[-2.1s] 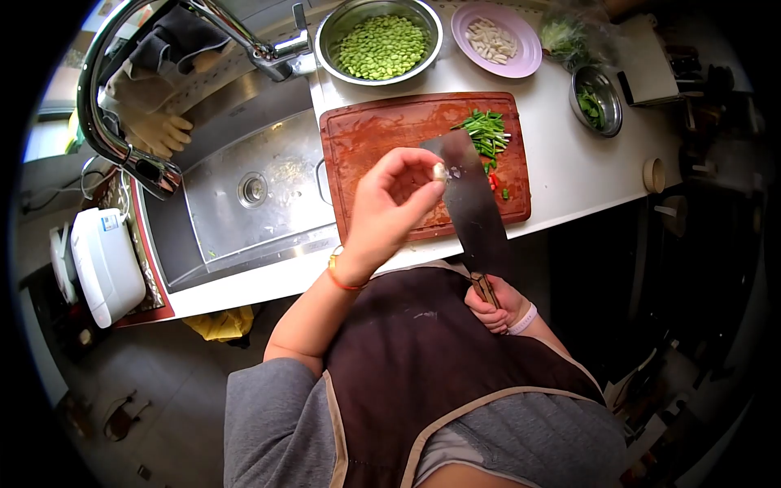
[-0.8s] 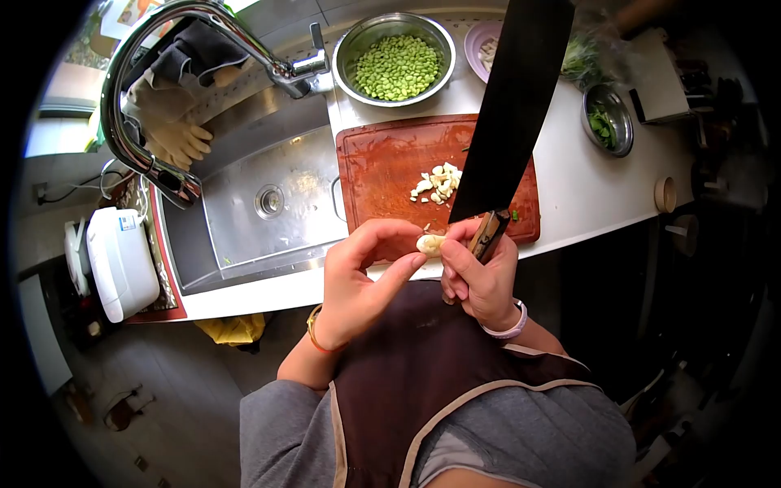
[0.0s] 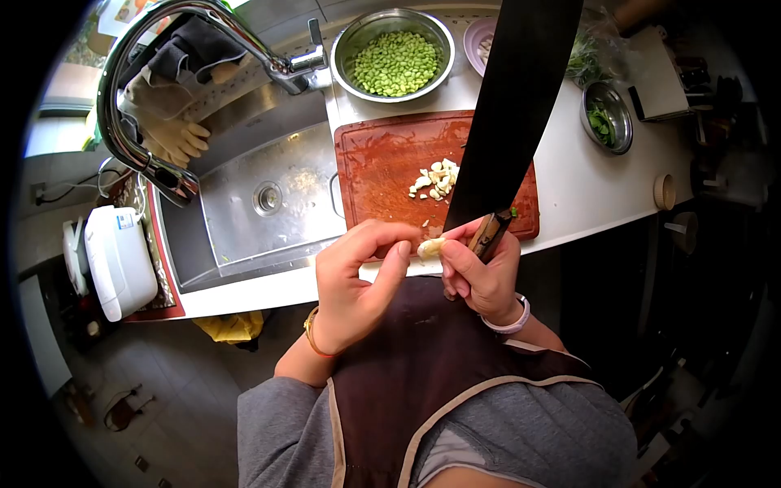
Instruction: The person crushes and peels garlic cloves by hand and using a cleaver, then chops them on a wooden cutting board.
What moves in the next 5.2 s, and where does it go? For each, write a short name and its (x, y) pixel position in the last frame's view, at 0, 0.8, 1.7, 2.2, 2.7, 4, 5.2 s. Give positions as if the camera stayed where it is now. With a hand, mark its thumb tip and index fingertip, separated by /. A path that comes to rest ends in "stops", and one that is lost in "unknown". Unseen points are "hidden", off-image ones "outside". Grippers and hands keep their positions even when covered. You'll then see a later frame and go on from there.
steel cleaver with wooden handle: (510, 122) (477, 129) (444, 133) (516, 130) (497, 162) (467, 183) (388, 244)
crushed garlic clove: (431, 248) (433, 242) (437, 203) hidden hidden hidden hidden
pile of crushed garlic pieces: (436, 179) (436, 179) (436, 179) (464, 176) (429, 176) (408, 189) (408, 189)
left hand: (409, 247)/(413, 239) (415, 254)/(417, 244) (297, 228)/(288, 211) (466, 207)/(467, 173) (429, 192)/(428, 178) (394, 171)/(395, 165) (311, 235)/(310, 224)
right hand: (447, 244)/(444, 238) (444, 246)/(441, 234) (446, 207)/(447, 204) (500, 203)/(498, 203) (501, 230)/(503, 233) (485, 241)/(491, 235) (422, 277)/(427, 297)

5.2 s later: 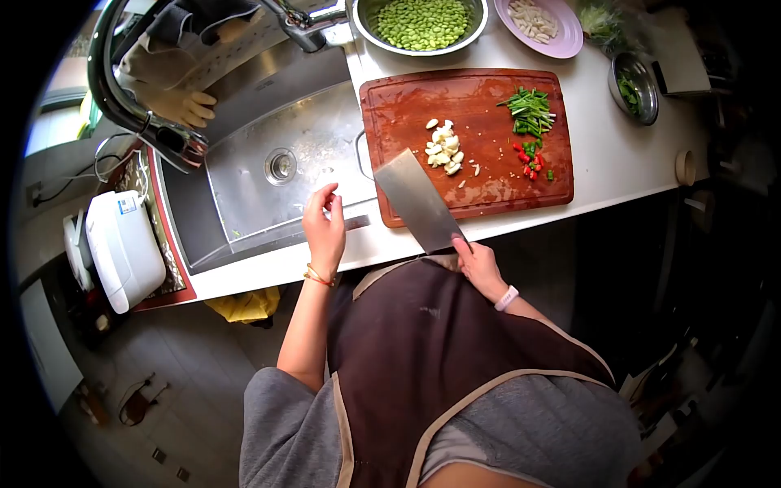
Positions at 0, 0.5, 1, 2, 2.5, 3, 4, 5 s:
steel cleaver with wooden handle: (421, 207) (478, 196) (511, 176) (552, 90) (584, 80) (571, 63) stops
crushed garlic clove: hidden (408, 181) (405, 167) (490, 191) (512, 205) (512, 205) (510, 193) (512, 190)
left hand: (338, 199)/(336, 186) (402, 184)/(400, 170) (406, 164)/(402, 167) (477, 197)/(478, 171) (495, 218)/(499, 191) (499, 219)/(505, 212) (496, 211)/(509, 199) (476, 186)/(474, 185)
right hand: (459, 242)/(462, 264) (486, 247)/(496, 286) (525, 221)/(527, 264) (525, 197)/(535, 197) (526, 214)/(549, 192) (524, 211)/(546, 194) (523, 206)/(542, 187) (527, 191)/(539, 177)

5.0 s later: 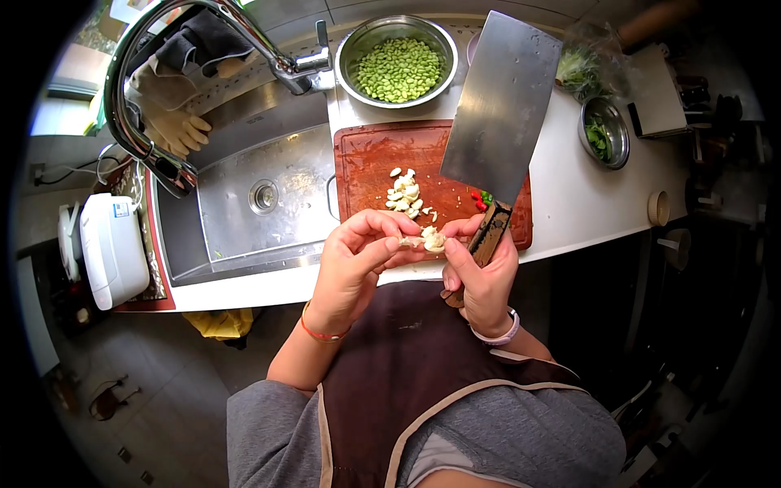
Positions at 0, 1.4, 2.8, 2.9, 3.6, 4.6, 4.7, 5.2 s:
steel cleaver with wooden handle: (498, 122) (474, 113) (508, 119) (507, 118) (471, 135) (319, 60) (319, 53) (329, 53)
crushed garlic clove: (433, 240) (428, 219) (449, 236) (446, 228) hidden hidden hidden hidden
left hand: (397, 236)/(397, 236) (408, 229)/(409, 206) (401, 245)/(412, 227) (391, 233)/(401, 222) (278, 226)/(280, 219) (271, 185)/(271, 185) (243, 184)/(242, 184) (207, 197)/(206, 197)
right hand: (451, 241)/(464, 229) (442, 213)/(452, 206) (455, 243)/(473, 220) (454, 233)/(470, 215) (442, 214)/(454, 212) (346, 120)/(356, 125) (337, 92)/(351, 103) (342, 93)/(361, 104)

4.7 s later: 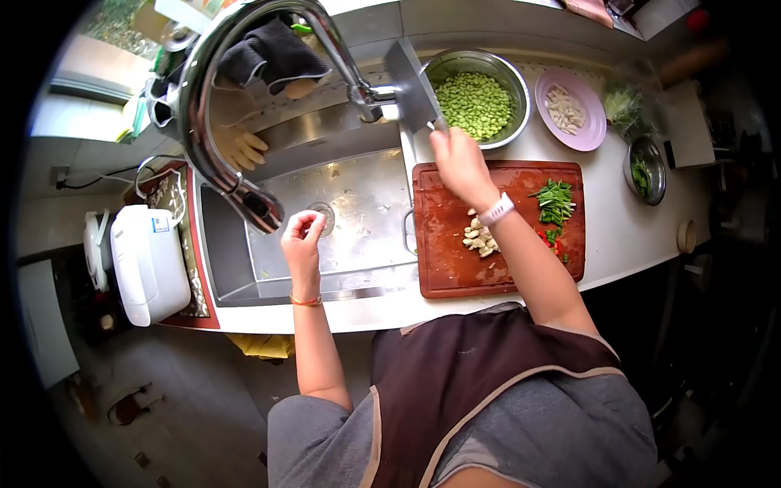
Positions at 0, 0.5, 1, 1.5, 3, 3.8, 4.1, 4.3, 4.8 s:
steel cleaver with wooden handle: (416, 90) (426, 92) (523, 182) (554, 219) (528, 217) (537, 215) (539, 216) (535, 214) (527, 213)
small slender garlic clove: hidden hidden hidden hidden hidden (472, 213) (500, 221) (513, 257) (515, 277)
left hand: (323, 216)/(321, 216) (286, 230)/(284, 229) (359, 249)/(355, 247) (484, 234)/(484, 228) (475, 229)/(478, 217) (474, 216)/(471, 208) (499, 222)/(499, 213) (515, 258)/(516, 242) (517, 285)/(509, 270)
right hand: (437, 135)/(446, 146) (442, 137)/(455, 148) (532, 252)/(533, 258) (552, 282)/(547, 291) (535, 287)/(534, 287) (541, 282)/(540, 281) (542, 284)/(540, 282) (540, 281)/(538, 279) (535, 283)/(534, 279)

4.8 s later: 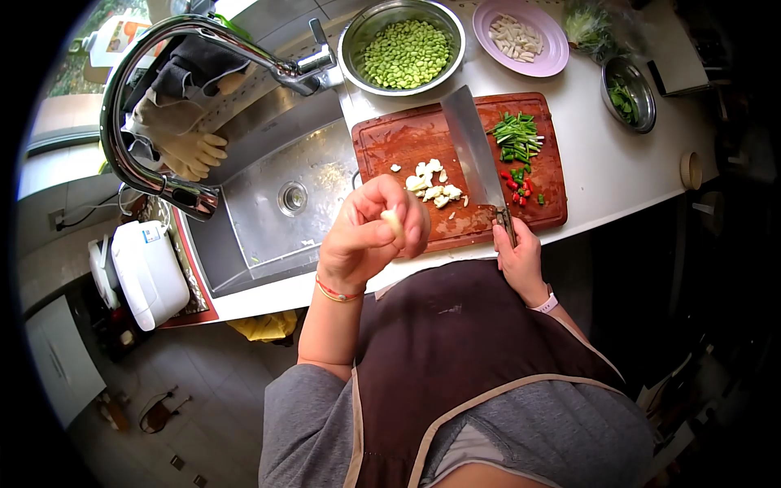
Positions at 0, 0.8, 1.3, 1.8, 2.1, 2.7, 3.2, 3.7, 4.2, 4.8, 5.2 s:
steel cleaver with wooden handle: (475, 152) (494, 128) (476, 112) (441, 109) (421, 116) (415, 120) (352, 147) (351, 149) (353, 143) (377, 135) (408, 123)
small slender garlic clove: (392, 222) (415, 247) (415, 256) (400, 265) (391, 268) (393, 273) (395, 287) (396, 290) (398, 286) (409, 282) (427, 276)
left hand: (389, 231)/(388, 214) (406, 254)/(395, 258) (405, 268)/(399, 265) (387, 275)/(383, 270) (382, 278)/(377, 276) (382, 279)/(380, 273) (383, 289)/(376, 283) (385, 292)/(378, 288) (387, 289)/(380, 284) (397, 287)/(387, 284) (336, 259)/(332, 254)
right hand: (495, 230)/(496, 226) (466, 259)/(481, 253) (424, 263)/(449, 239) (408, 272)/(421, 250) (401, 276)/(413, 250) (403, 281)/(412, 255) (396, 290)/(395, 275) (397, 291)/(396, 278) (400, 291)/(402, 278) (406, 288)/(414, 274) (429, 279)/(426, 269)

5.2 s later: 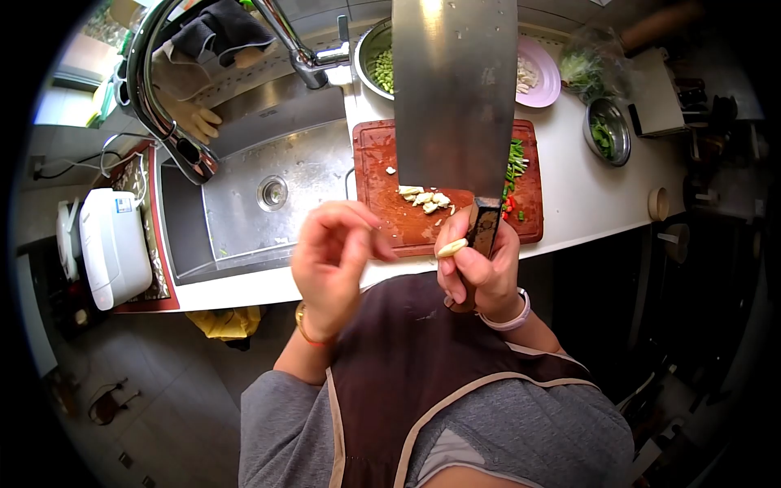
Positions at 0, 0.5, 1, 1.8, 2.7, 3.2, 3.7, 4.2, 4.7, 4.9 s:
steel cleaver with wooden handle: (455, 110) (474, 110) (479, 110) (489, 118) (479, 149) (442, 187) (430, 199) (419, 170) (431, 178) (433, 170)
small slender garlic clove: (451, 248) (467, 237) (442, 243) (457, 226) hidden hidden hidden hidden hidden hidden
left hand: (360, 226)/(358, 219) (291, 212)/(295, 198) (416, 253)/(415, 245) (289, 199)/(282, 200) (404, 195)/(404, 183) (396, 192)/(390, 173) (403, 195)/(399, 183) (406, 198)/(404, 187) (413, 183)/(411, 171) (406, 186)/(404, 174)
right hand: (453, 251)/(450, 241) (476, 233)/(470, 233) (446, 244)/(449, 233) (470, 223)/(463, 220) (464, 224)/(472, 212) (472, 242)/(477, 234) (469, 250)/(482, 248) (449, 226)/(464, 230) (459, 230)/(474, 234) (456, 223)/(470, 228)

